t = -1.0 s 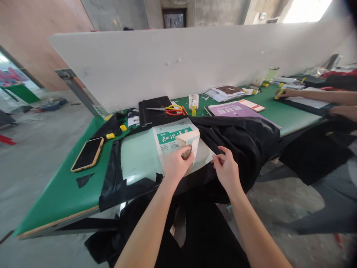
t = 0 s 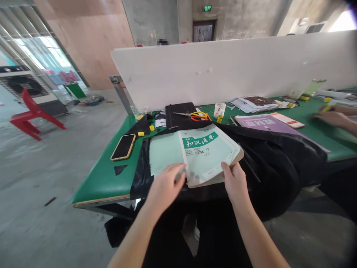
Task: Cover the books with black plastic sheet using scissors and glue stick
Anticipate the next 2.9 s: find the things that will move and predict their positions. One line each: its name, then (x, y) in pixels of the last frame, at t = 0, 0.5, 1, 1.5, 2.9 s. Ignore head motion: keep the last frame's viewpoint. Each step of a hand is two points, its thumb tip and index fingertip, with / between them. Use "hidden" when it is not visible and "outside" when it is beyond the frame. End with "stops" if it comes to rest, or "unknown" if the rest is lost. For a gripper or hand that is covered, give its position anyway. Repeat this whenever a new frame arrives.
green and white paperback book: (194, 156) (192, 161) (199, 163) (199, 166) (187, 159)
large black plastic sheet: (268, 167) (268, 167) (268, 167) (268, 166) (255, 163)
left hand: (183, 172)/(186, 165) (150, 169)/(148, 160) (161, 165)/(159, 154) (218, 127)/(218, 123) (137, 179)/(137, 168)
right hand: (222, 162)/(222, 161) (218, 164)/(220, 163) (230, 169)/(229, 172) (232, 173)/(231, 178) (185, 179)/(177, 159)

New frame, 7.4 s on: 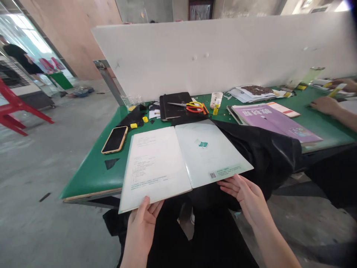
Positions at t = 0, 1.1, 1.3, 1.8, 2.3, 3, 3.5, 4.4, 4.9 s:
green and white paperback book: (183, 160) (179, 164) stops
large black plastic sheet: (262, 158) (257, 161) (259, 158) (262, 146) (264, 154) (254, 152) (246, 149) (247, 152) (250, 153)
left hand: (148, 194)/(143, 184) (194, 199)/(192, 189) (202, 202)/(194, 188) (202, 197)/(187, 190) (150, 162)/(159, 154) (165, 119)/(168, 117) (179, 128)/(179, 119) (178, 129)/(180, 130) (185, 134)/(189, 130)
right hand: (234, 173)/(226, 171) (263, 138)/(263, 131) (268, 126)/(265, 125) (261, 91)/(260, 91) (212, 112)/(212, 98) (211, 122)/(205, 120) (218, 121)/(209, 118) (223, 127)/(219, 129) (225, 129)/(221, 130)

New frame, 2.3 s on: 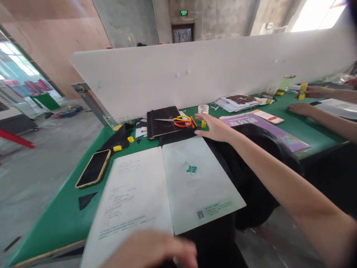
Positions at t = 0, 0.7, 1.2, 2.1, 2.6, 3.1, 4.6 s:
large black plastic sheet: (257, 175) (246, 166) (237, 162) (236, 164) (239, 165) (241, 166) (282, 163)
left hand: (119, 213)/(136, 193) (150, 140)/(154, 137) (166, 149)/(166, 138) (164, 150)/(167, 151) (172, 155)/(176, 150) (173, 156)/(177, 153) (174, 157)/(177, 154)
right hand: (197, 131)/(195, 116) (199, 137)/(193, 136) (206, 136)/(197, 134) (212, 142)/(208, 144) (214, 144)/(211, 145) (223, 147)/(216, 140) outside

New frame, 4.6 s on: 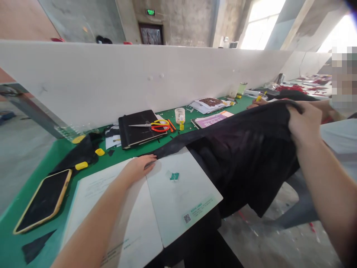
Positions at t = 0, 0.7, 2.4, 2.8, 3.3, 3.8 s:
large black plastic sheet: (245, 156) (228, 153) (209, 147) stops
red and yellow scissors: (155, 126) (155, 126) (155, 126) (153, 126) (174, 106) (217, 136)
left hand: (156, 164)/(158, 160) (154, 164)/(158, 160) (153, 164)/(158, 161) (152, 164)/(158, 161) (152, 163)/(159, 161) (160, 160)/(167, 151)
right hand: (287, 106)/(286, 105) (225, 115)/(228, 109) (155, 131)/(155, 129) (159, 129)/(158, 125) (174, 116)/(176, 111) (211, 142)/(216, 138)

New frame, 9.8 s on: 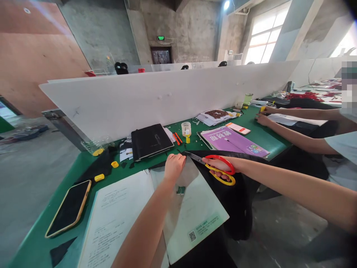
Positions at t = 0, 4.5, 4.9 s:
large black plastic sheet: (234, 197) (213, 167) (212, 166)

